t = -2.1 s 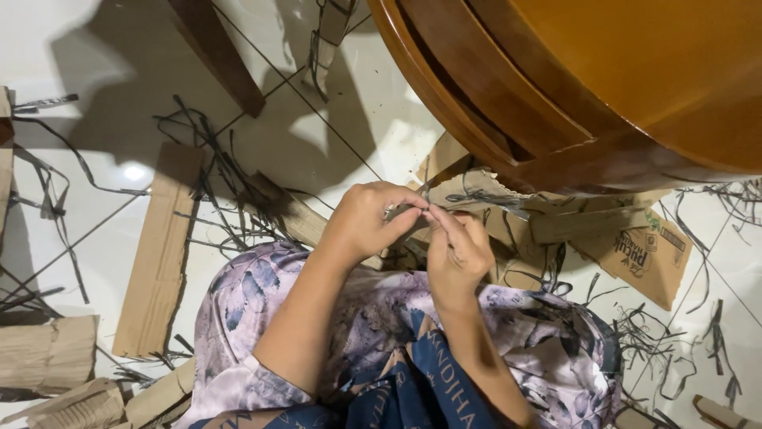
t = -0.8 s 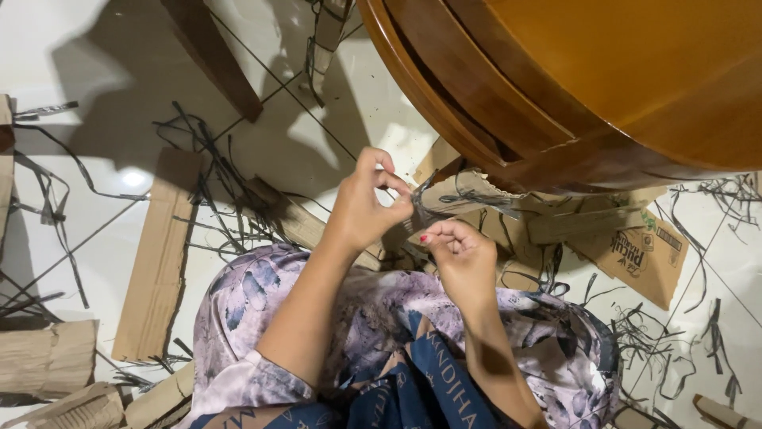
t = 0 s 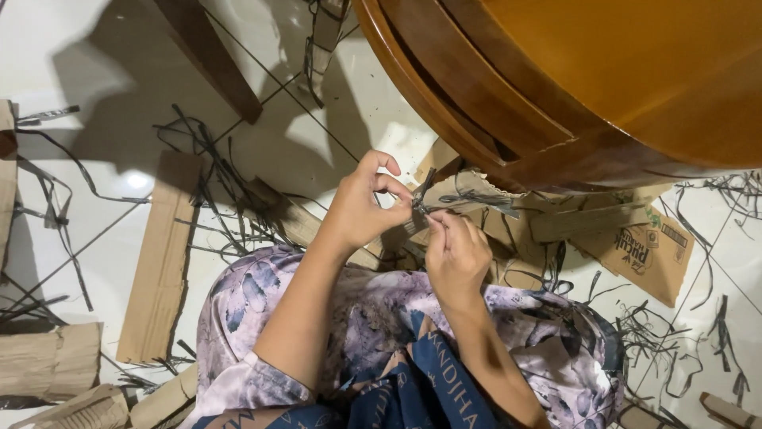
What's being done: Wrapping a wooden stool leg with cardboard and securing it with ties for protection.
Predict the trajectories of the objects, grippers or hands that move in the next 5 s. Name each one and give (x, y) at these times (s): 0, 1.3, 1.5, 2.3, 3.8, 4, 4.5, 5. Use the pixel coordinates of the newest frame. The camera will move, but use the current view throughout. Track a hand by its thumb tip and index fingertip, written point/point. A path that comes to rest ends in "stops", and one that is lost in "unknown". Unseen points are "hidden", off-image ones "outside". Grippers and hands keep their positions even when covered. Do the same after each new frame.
black plastic tie: hidden hidden hidden hidden outside (486, 399) (452, 250) (443, 199)
left hand: (409, 208)/(397, 174) (381, 196)/(373, 180) (372, 246)/(366, 246) (418, 304)/(414, 298) outside (403, 375)/(397, 377) (382, 235)/(380, 236) (385, 199)/(393, 195)
right hand: (431, 216)/(433, 217) (443, 290)/(446, 291) (466, 315)/(468, 323) (456, 251)/(456, 256) outside outside/(592, 424) (521, 275)/(516, 268) (506, 212)/(507, 220)

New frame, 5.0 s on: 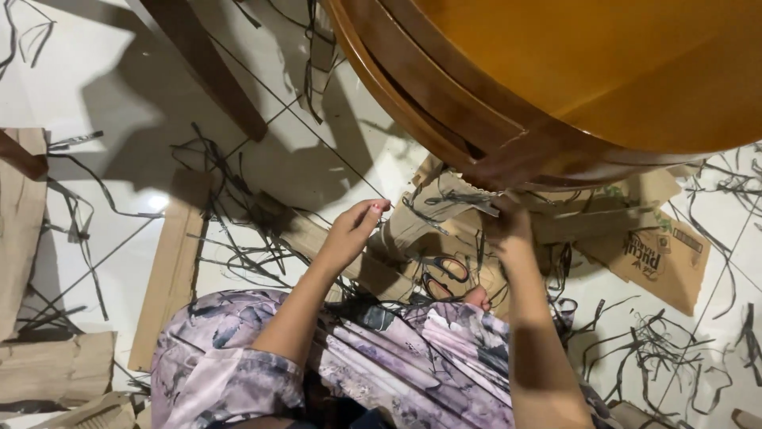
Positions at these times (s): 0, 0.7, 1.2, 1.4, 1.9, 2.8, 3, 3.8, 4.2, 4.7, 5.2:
black plastic tie: (438, 205) (411, 231) (421, 249) (415, 249) (414, 247) (407, 243) (406, 246) (404, 242) (416, 244) (426, 246) (422, 249)
left hand: (378, 204)/(387, 201) (396, 240)/(393, 236) (417, 252)/(423, 243) (417, 252)/(425, 251) (413, 253)/(420, 249) (401, 261)/(409, 260) (400, 262)/(406, 256) (387, 238)/(390, 234) (399, 246)/(400, 243) (415, 243)/(417, 241) (416, 239)/(414, 235)
right hand: (503, 217)/(505, 225) (438, 243)/(431, 241) (419, 263)/(412, 260) (413, 257)/(410, 254) (415, 249)/(417, 244) (411, 249)/(415, 235) (412, 245)/(415, 237) (420, 251)/(418, 260) (440, 230)/(440, 225) (445, 240)/(445, 243) (424, 256)/(426, 254)

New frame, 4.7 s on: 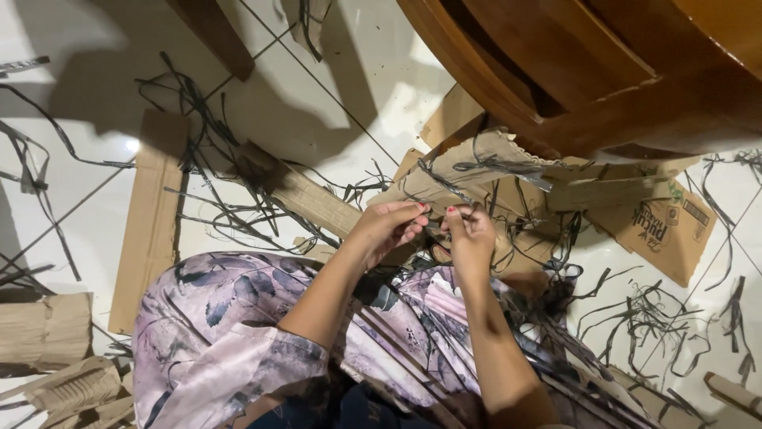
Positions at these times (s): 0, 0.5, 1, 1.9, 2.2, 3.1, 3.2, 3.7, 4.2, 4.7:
black plastic tie: (433, 214) (429, 218) (427, 218) (426, 212) (424, 212) (424, 212) (426, 212) (422, 210) (423, 202) (418, 201)
left hand: (422, 210)/(423, 208) (423, 207)/(421, 201) (426, 208)/(423, 202) (422, 211)/(420, 203) (423, 212)/(423, 204) (421, 217)/(421, 203) (420, 217)/(425, 206) (420, 217)/(420, 213) (391, 205)/(393, 199) (390, 246)/(401, 231)
right hand: (455, 209)/(455, 212) (432, 226)/(434, 225) (430, 227)/(425, 235) (424, 219)/(426, 210) (426, 218)/(427, 206) (431, 213)/(440, 206) (432, 214)/(439, 207) (425, 217)/(438, 209) (454, 208)/(477, 201) (424, 245)/(407, 226)

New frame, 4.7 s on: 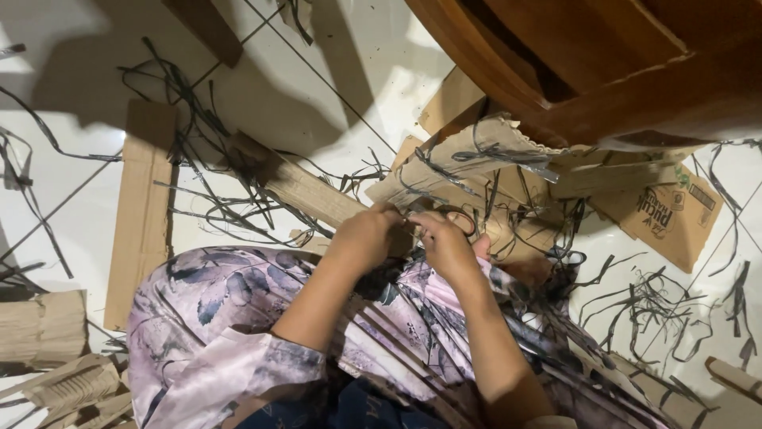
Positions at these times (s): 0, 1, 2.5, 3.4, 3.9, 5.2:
black plastic tie: hidden (383, 226) (417, 223) (416, 221) (430, 212) (405, 205)
long folded cardboard strip: (305, 189) (280, 204) stops
left hand: (389, 238)/(401, 223) (362, 254)/(361, 250) (387, 223)/(381, 239) (397, 211)/(403, 208) (367, 220)/(368, 209) (378, 200)/(377, 202)
right hand: (424, 236)/(407, 217) (438, 242)/(423, 228) (451, 239)/(446, 227) (435, 231)/(423, 230) (494, 220)/(494, 221) (429, 213)/(424, 218)

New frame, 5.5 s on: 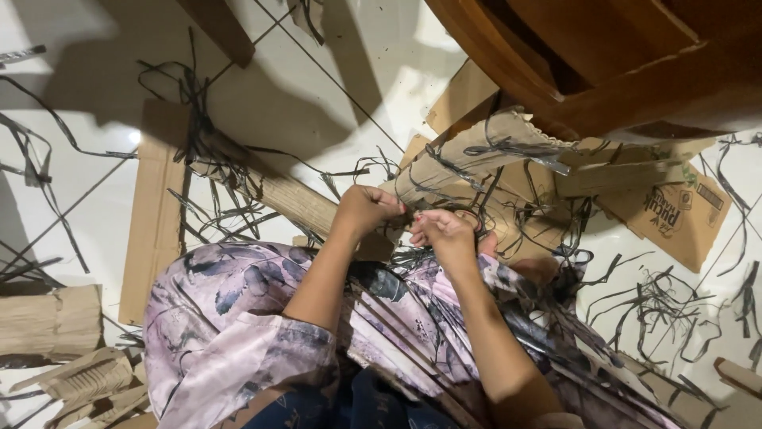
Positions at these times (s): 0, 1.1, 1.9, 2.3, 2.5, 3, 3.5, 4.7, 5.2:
black plastic tie: (408, 214) (399, 208) (393, 213) (399, 200) (408, 200) (424, 202) (424, 203) (414, 206) (410, 206)
left hand: (405, 211)/(398, 206) (403, 221)/(398, 220) (383, 202)/(387, 216) (369, 176)/(380, 187) (385, 187)/(389, 201) (412, 204)/(412, 206) (414, 201)/(412, 198) (410, 209)/(410, 204) (404, 210)/(407, 206)
right hand: (425, 222)/(420, 215) (401, 208)/(411, 209) (403, 224)/(394, 233) (418, 220)/(417, 232) (430, 200)/(427, 215) (436, 208)/(435, 218) (436, 210)/(434, 225) (419, 206)/(418, 201) (412, 204)/(415, 200)

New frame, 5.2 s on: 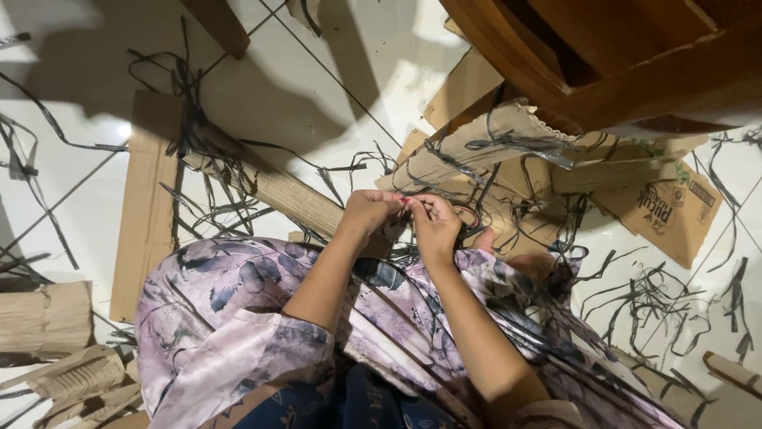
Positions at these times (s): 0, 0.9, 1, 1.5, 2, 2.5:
left hand: (400, 206)/(404, 202) (397, 205)/(403, 201) (401, 203)/(402, 199) (402, 200)/(401, 201) (390, 198)/(395, 203) (386, 221)/(385, 216)
right hand: (409, 200)/(412, 196) (409, 202)/(410, 202) (411, 201)/(409, 203) (408, 204)/(409, 202) (429, 196)/(435, 197) (420, 218)/(420, 205)

